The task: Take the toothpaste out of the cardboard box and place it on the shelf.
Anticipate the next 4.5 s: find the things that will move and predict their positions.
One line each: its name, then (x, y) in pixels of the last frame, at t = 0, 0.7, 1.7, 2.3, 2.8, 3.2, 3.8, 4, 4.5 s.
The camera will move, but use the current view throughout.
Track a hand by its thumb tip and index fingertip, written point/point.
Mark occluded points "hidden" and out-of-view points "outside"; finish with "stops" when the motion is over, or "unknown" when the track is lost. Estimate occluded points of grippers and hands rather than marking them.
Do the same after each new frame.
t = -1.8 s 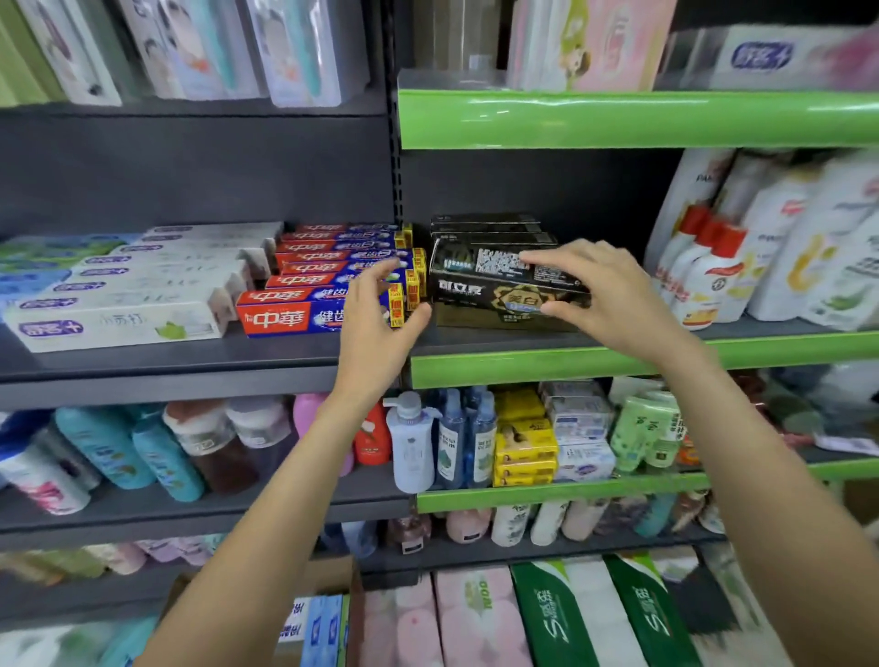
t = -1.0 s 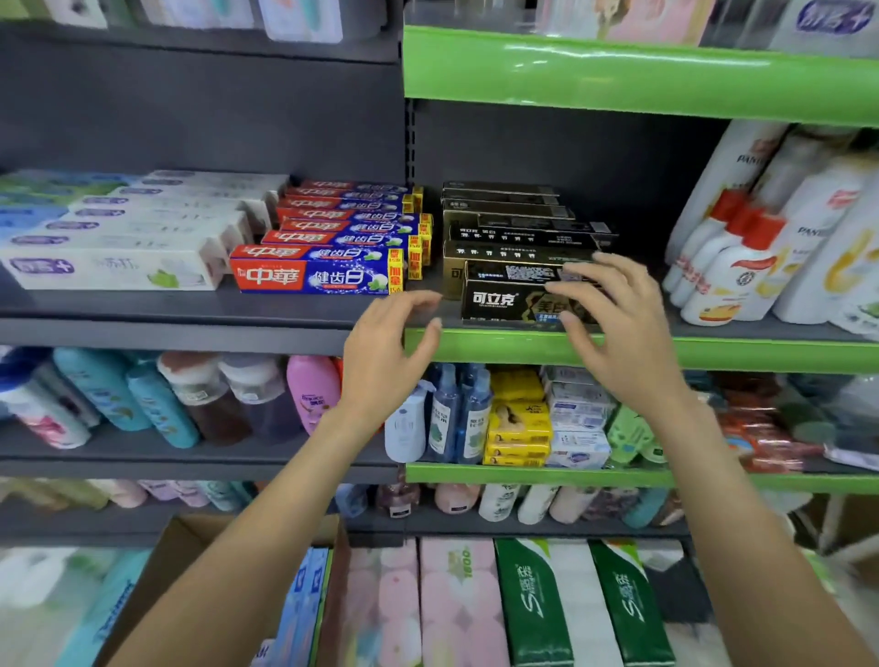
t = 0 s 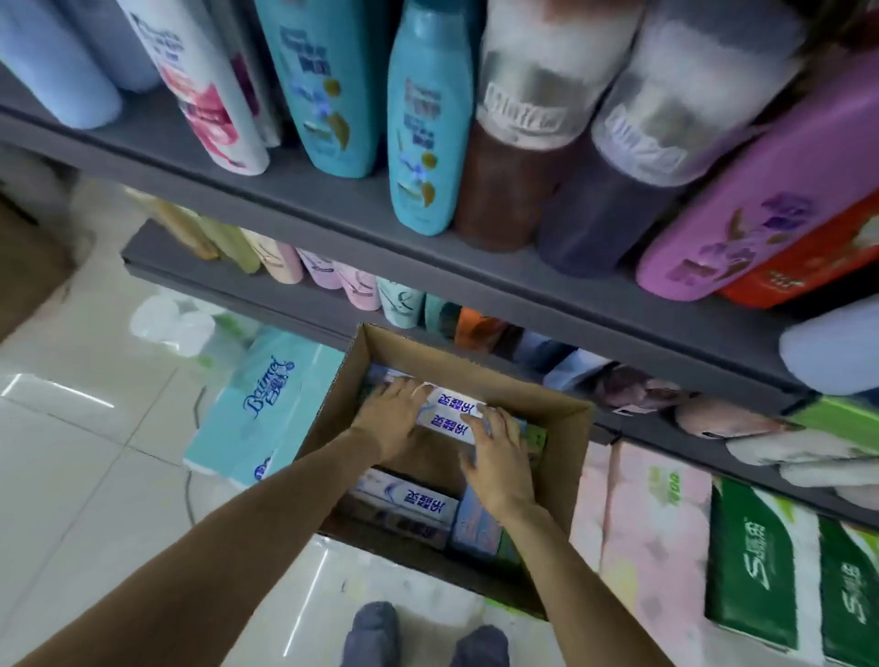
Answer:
white and blue toothpaste box: (437, 421) (429, 438) (611, 580) outside hidden hidden hidden hidden hidden
white and blue toothpaste box: (439, 399) (435, 416) (500, 497) (336, 491) outside hidden hidden hidden hidden
left hand: (413, 416)/(429, 373) (416, 427)/(430, 391) (617, 411)/(575, 362) (451, 370)/(375, 314) unknown
right hand: (460, 445)/(465, 406) (462, 459)/(479, 417) (515, 587)/(613, 459) (821, 602)/(745, 485) unknown

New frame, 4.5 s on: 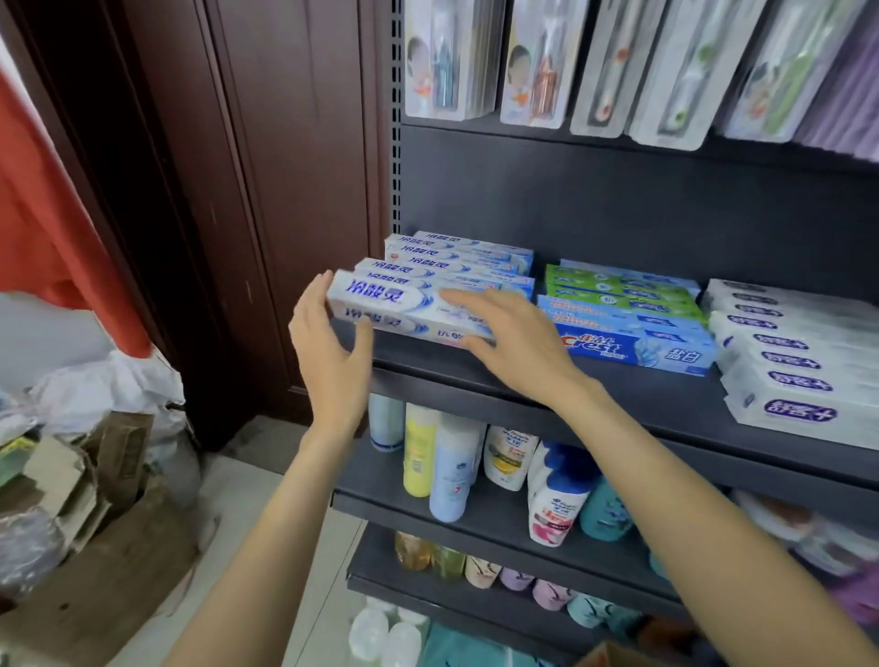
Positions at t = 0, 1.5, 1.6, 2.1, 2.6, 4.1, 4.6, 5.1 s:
white and blue toothpaste box: (419, 307) hidden hidden hidden hidden (399, 328) stops
blue Crest toothpaste box: outside outside outside outside outside (869, 533) (633, 352) (660, 360)
blue Crest toothpaste box: outside outside outside outside outside (662, 639) (551, 481) (612, 408)
left hand: (361, 318)/(326, 275) outside outside outside outside (680, 586)/(636, 564) (590, 473)/(533, 407) (627, 437)/(614, 349)
right hand: (462, 333)/(445, 283) outside outside outside outside (847, 553)/(827, 458) (650, 364)/(627, 319) (704, 363)/(713, 318)

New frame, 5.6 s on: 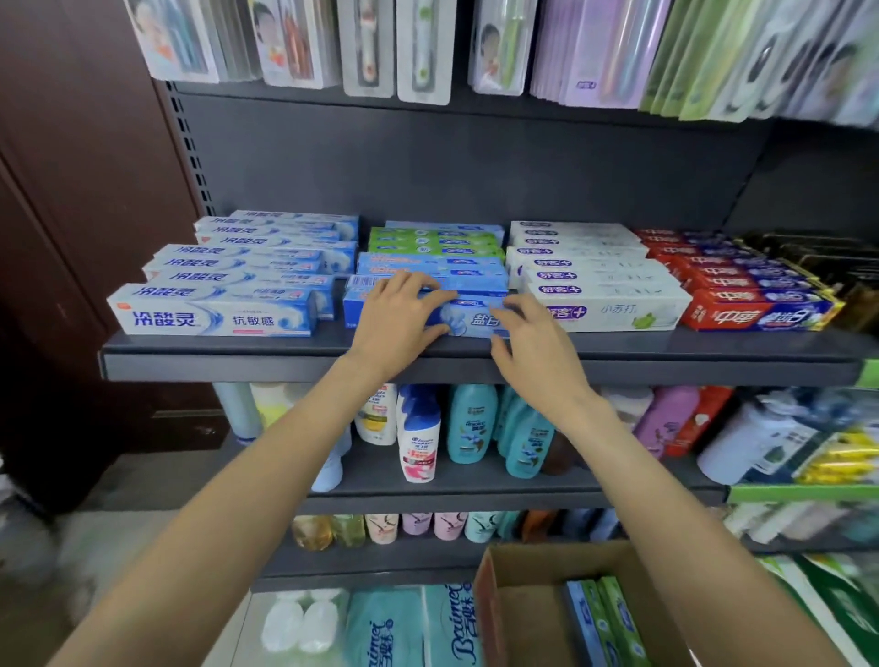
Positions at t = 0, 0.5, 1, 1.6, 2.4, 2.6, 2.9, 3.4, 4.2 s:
green and blue Crest toothpaste box: (622, 622) (622, 622) (622, 622) (600, 612) (625, 577) (641, 572) (645, 571) (673, 576) (660, 545)
blue Crest toothpaste box: (584, 624) (584, 624) (584, 624) (584, 624) (591, 637) (592, 636) (592, 637) (602, 607) (544, 537)
left hand: (445, 323)/(450, 286) (542, 440)/(545, 428) (594, 633)/(577, 600) (597, 632)/(578, 612) (605, 634)/(578, 618) (606, 633)/(577, 613) (611, 629)/(575, 614) (609, 608)/(591, 597) (530, 504)/(542, 502)
right hand: (499, 333)/(496, 304) (602, 473)/(586, 456) (644, 633)/(639, 608) (614, 621)/(616, 619) (624, 583)/(633, 566) (637, 578)/(648, 562) (641, 578)/(650, 561) (667, 583)/(674, 565) (668, 511)/(637, 521)

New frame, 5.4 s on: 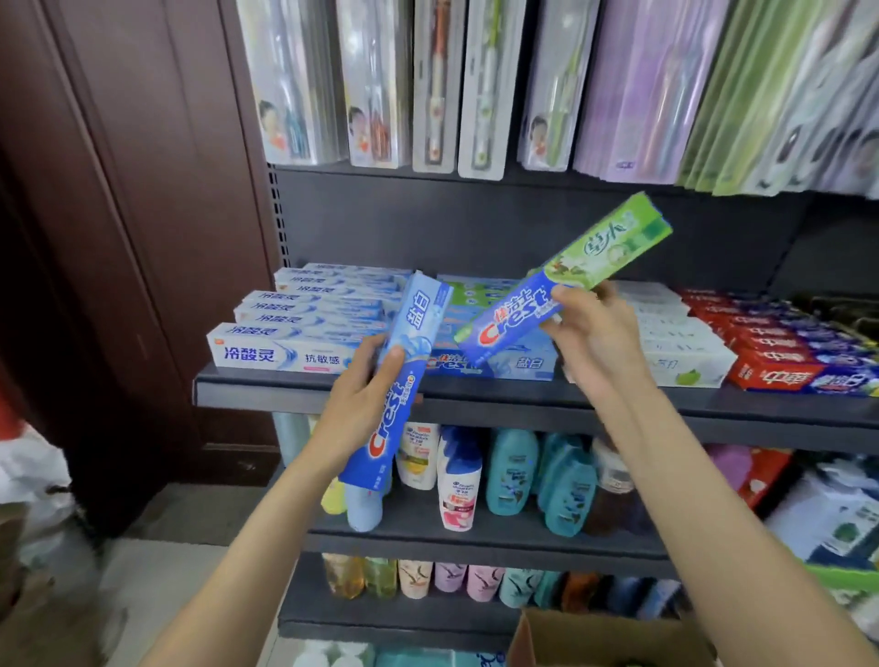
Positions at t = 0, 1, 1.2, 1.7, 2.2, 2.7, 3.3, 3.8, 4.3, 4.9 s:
green and blue Crest toothpaste box: (563, 279) (531, 294) (507, 254) (492, 255) (478, 257) stops
blue Crest toothpaste box: (398, 381) (411, 300) (420, 277) (456, 269) (490, 284) (474, 271) stops
green and blue Crest toothpaste box: outside outside outside outside outside outside outside outside outside (639, 623)
green and blue Crest toothpaste box: outside outside outside outside outside outside outside outside outside (644, 609)
left hand: (401, 347)/(405, 339) (452, 276)/(442, 265) (456, 257)/(443, 243) (480, 254)/(482, 239) (489, 271)/(495, 252) (565, 415)/(567, 414) outside outside/(634, 653) outside (629, 609)/(644, 565)
right hand: (546, 294)/(563, 275) (566, 295)/(569, 270) (523, 260)/(526, 240) (511, 259)/(508, 220) (531, 274)/(523, 267) (577, 450)/(567, 443) outside outside outside (644, 640)/(632, 587)

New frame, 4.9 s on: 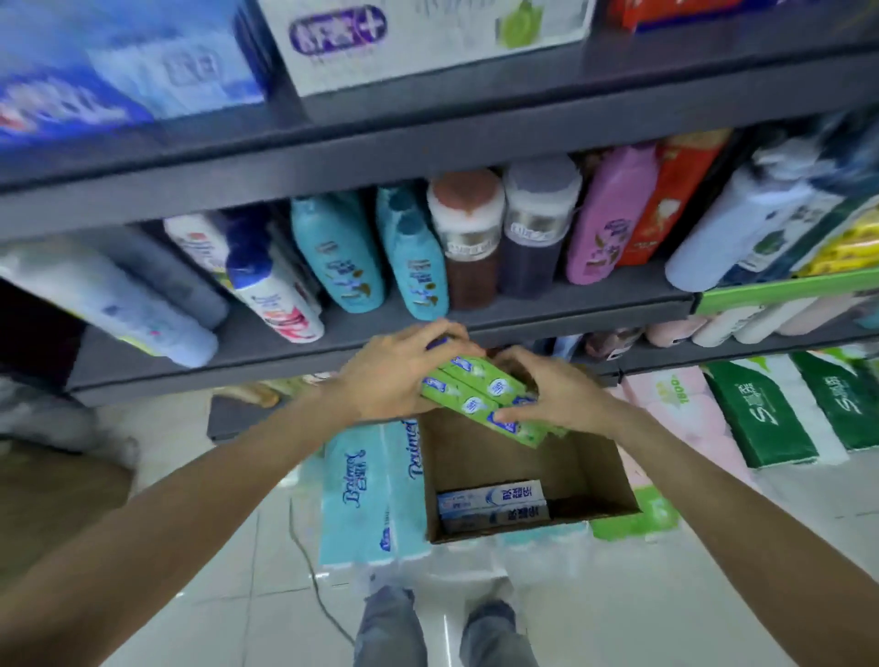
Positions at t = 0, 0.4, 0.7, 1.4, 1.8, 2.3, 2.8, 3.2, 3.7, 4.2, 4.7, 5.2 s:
green and blue Crest toothpaste box: (474, 408) (244, 269) outside outside outside outside outside stops
green and blue Crest toothpaste box: (494, 388) (367, 182) outside outside outside stops
white and blue toothpaste box: (490, 496) (490, 496) (490, 496) (490, 496) (490, 496) (490, 496) (490, 496) (490, 496) (490, 496) (495, 466) (492, 455) (511, 424)
white and blue toothpaste box: (494, 517) (494, 517) (494, 517) (494, 517) (494, 517) (494, 517) (494, 517) (494, 517) (494, 517) (506, 482) (507, 463) (552, 420)
left hand: (457, 400)/(482, 348) (210, 232)/(172, 54) outside outside outside outside outside/(57, 21) (461, 414)/(460, 401) (503, 468)/(497, 437) (509, 492)/(494, 448) (520, 470)/(496, 438) (530, 396)/(512, 379)
right hand: (489, 417)/(492, 364) (373, 239)/(379, 167) outside outside outside outside (207, 11)/(208, 11) (545, 429)/(535, 423) (531, 492)/(514, 448) (525, 472)/(508, 438) (532, 441)/(524, 399) (528, 440)/(554, 364)

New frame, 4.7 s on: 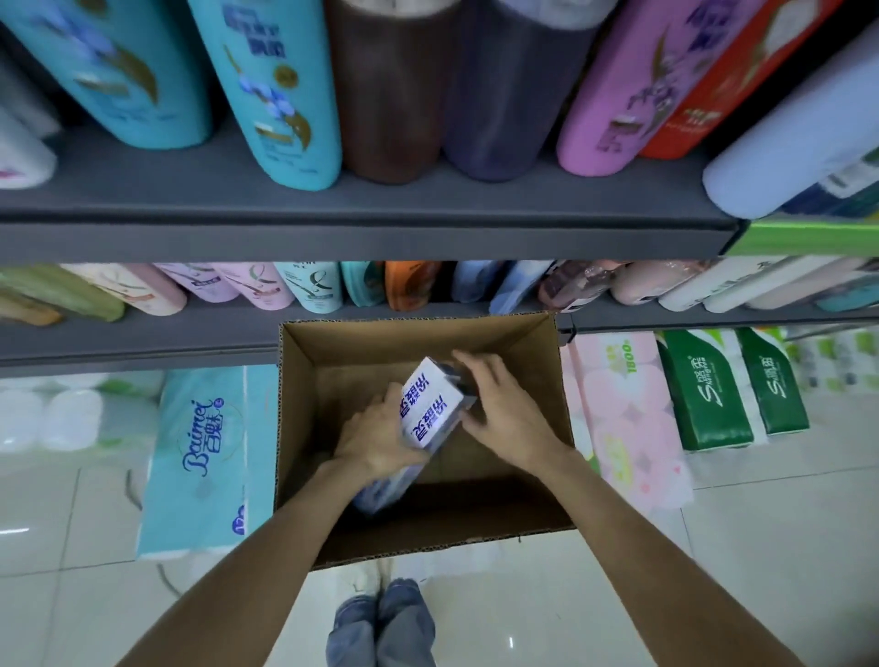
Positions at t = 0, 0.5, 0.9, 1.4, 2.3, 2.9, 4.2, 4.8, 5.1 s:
white and blue toothpaste box: (398, 429) (436, 438) hidden hidden hidden hidden hidden hidden hidden
white and blue toothpaste box: (418, 443) (552, 444) hidden hidden hidden hidden hidden hidden hidden
left hand: (434, 453)/(407, 405) (494, 367)/(451, 321) unknown
right hand: (457, 415)/(455, 355) (472, 472)/(550, 298) unknown

